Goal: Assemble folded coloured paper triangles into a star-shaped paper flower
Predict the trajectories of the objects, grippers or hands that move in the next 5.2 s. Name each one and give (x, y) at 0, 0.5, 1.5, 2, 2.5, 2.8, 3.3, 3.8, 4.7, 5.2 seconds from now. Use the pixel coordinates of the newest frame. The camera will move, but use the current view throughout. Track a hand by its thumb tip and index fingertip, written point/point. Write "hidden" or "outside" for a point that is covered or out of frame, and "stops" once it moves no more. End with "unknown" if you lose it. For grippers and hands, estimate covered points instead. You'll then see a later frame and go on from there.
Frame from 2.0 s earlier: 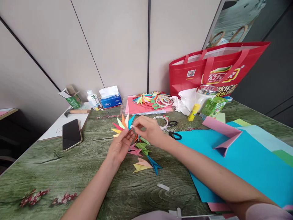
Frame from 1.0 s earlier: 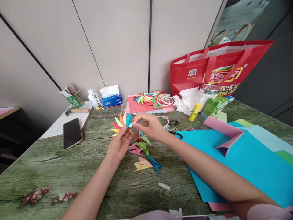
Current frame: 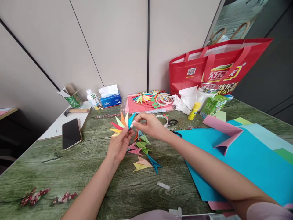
multicoloured paper star flower: (123, 125) (124, 125) (125, 125) (125, 125) (125, 125) (123, 125) (122, 126) (141, 156) (151, 164) (151, 164)
left hand: (129, 127)/(128, 126) (130, 127)/(129, 126) (131, 128)/(130, 127) (129, 127)/(130, 127) (130, 128)/(130, 128) (129, 127)/(128, 127) (130, 128)/(128, 129) (139, 151)/(144, 144) (144, 161)/(155, 152) (145, 161)/(157, 156)
right hand: (134, 123)/(136, 125) (133, 124)/(135, 125) (131, 128)/(135, 126) (132, 132)/(135, 125) (131, 133)/(135, 125) (132, 124)/(134, 125) (132, 123)/(134, 127) (151, 139)/(149, 139) (155, 149)/(154, 151) (155, 148)/(152, 153)

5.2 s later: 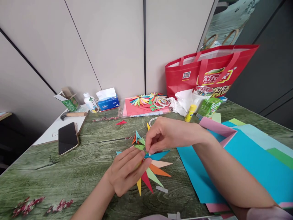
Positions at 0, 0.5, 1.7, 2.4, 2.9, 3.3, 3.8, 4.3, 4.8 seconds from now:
multicoloured paper star flower: (149, 168) (151, 170) (120, 130) (122, 130) (124, 130) stops
left hand: (143, 165)/(154, 160) (142, 166)/(155, 165) (129, 133)/(129, 136) (129, 133)/(130, 132) (130, 133)/(131, 135) stops
right hand: (152, 152)/(150, 157) (150, 157)/(148, 156) (134, 132)/(133, 130) (133, 131)/(133, 129) (133, 131)/(134, 134) (134, 132)/(137, 135) (135, 132)/(132, 135) (134, 133)/(131, 133) (136, 135)/(134, 136)

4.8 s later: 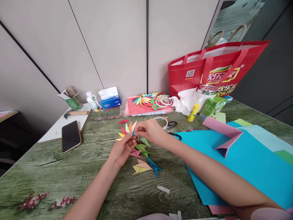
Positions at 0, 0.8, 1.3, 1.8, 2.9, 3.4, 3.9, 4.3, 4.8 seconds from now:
multicoloured paper star flower: (128, 130) (128, 131) (128, 130) (128, 131) (128, 131) (127, 129) (126, 127) (120, 126) (121, 126)
small white tape backing strip: hidden hidden hidden hidden hidden hidden (133, 132) (149, 136) (171, 160)
left hand: (133, 133)/(134, 135) (132, 135)/(135, 135) (134, 134)/(135, 136) (135, 134)/(136, 136) (133, 134)/(134, 136) (132, 132)/(133, 135) (128, 130)/(128, 133) (124, 128)/(125, 130) (125, 129)/(126, 129)
right hand: (138, 134)/(136, 135) (137, 132)/(140, 135) (139, 133)/(141, 138) (137, 133)/(139, 137) (137, 132)/(140, 137) (138, 129)/(138, 131) (137, 136)/(137, 138) (150, 134)/(147, 133) (147, 125)/(145, 127)

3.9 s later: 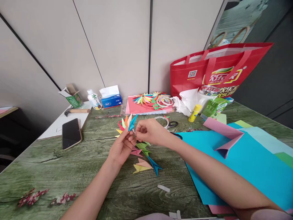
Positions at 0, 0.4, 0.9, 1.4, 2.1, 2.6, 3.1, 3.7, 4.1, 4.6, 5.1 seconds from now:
small white tape backing strip: (134, 131) (151, 135) (172, 160) stops
light blue folded paper triangle: hidden (140, 134) (140, 134) (141, 133) (144, 127) (141, 128) (141, 128) hidden hidden hidden hidden
pink folded paper triangle: (137, 153) (137, 153) (137, 153) (137, 153) (137, 153) (137, 153) (136, 153) (139, 134) (135, 123) stops
right hand: (138, 135)/(138, 137) (152, 133)/(149, 132) (148, 124)/(146, 126) (142, 134)/(142, 134) (146, 125)/(142, 117) (154, 126)/(149, 128) (139, 154)/(137, 154) (141, 141)/(140, 139) (135, 127)/(135, 124) stops

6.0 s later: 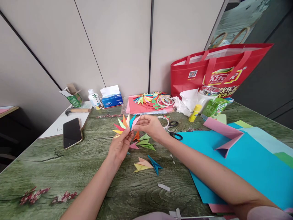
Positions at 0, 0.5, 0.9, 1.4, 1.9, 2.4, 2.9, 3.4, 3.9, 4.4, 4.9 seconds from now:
pink folded paper triangle: (135, 123) (135, 123) (136, 124) (135, 125) (134, 127) (136, 126) (132, 130) (131, 131) (131, 131) (131, 130) (133, 129)
right hand: (133, 131)/(136, 124) (133, 131)/(138, 125) (132, 131)/(138, 126) (133, 130)/(136, 125) (134, 127)/(138, 128) (132, 129)/(136, 125) (132, 130)/(135, 128) (132, 130)/(136, 129) (131, 131)/(136, 131) (131, 128)/(134, 128) (132, 126)/(135, 126)

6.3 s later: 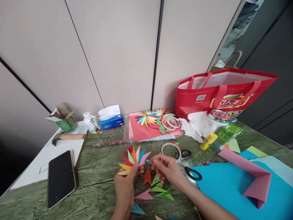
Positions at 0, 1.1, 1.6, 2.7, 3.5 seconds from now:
multicoloured paper star flower: (133, 160) (142, 170) (142, 168) (143, 180) (134, 173)
pink folded paper triangle: (145, 158) (156, 166) (156, 168) (159, 180) (149, 169)
left hand: (139, 164)/(137, 166) (151, 175)/(149, 182) (151, 171)/(151, 178) (152, 181)/(149, 184) (144, 175)/(139, 177)
right hand: (154, 160)/(151, 163) (151, 167)/(153, 173) (154, 169)/(154, 172) (158, 183)/(157, 182) (154, 182)/(151, 167)

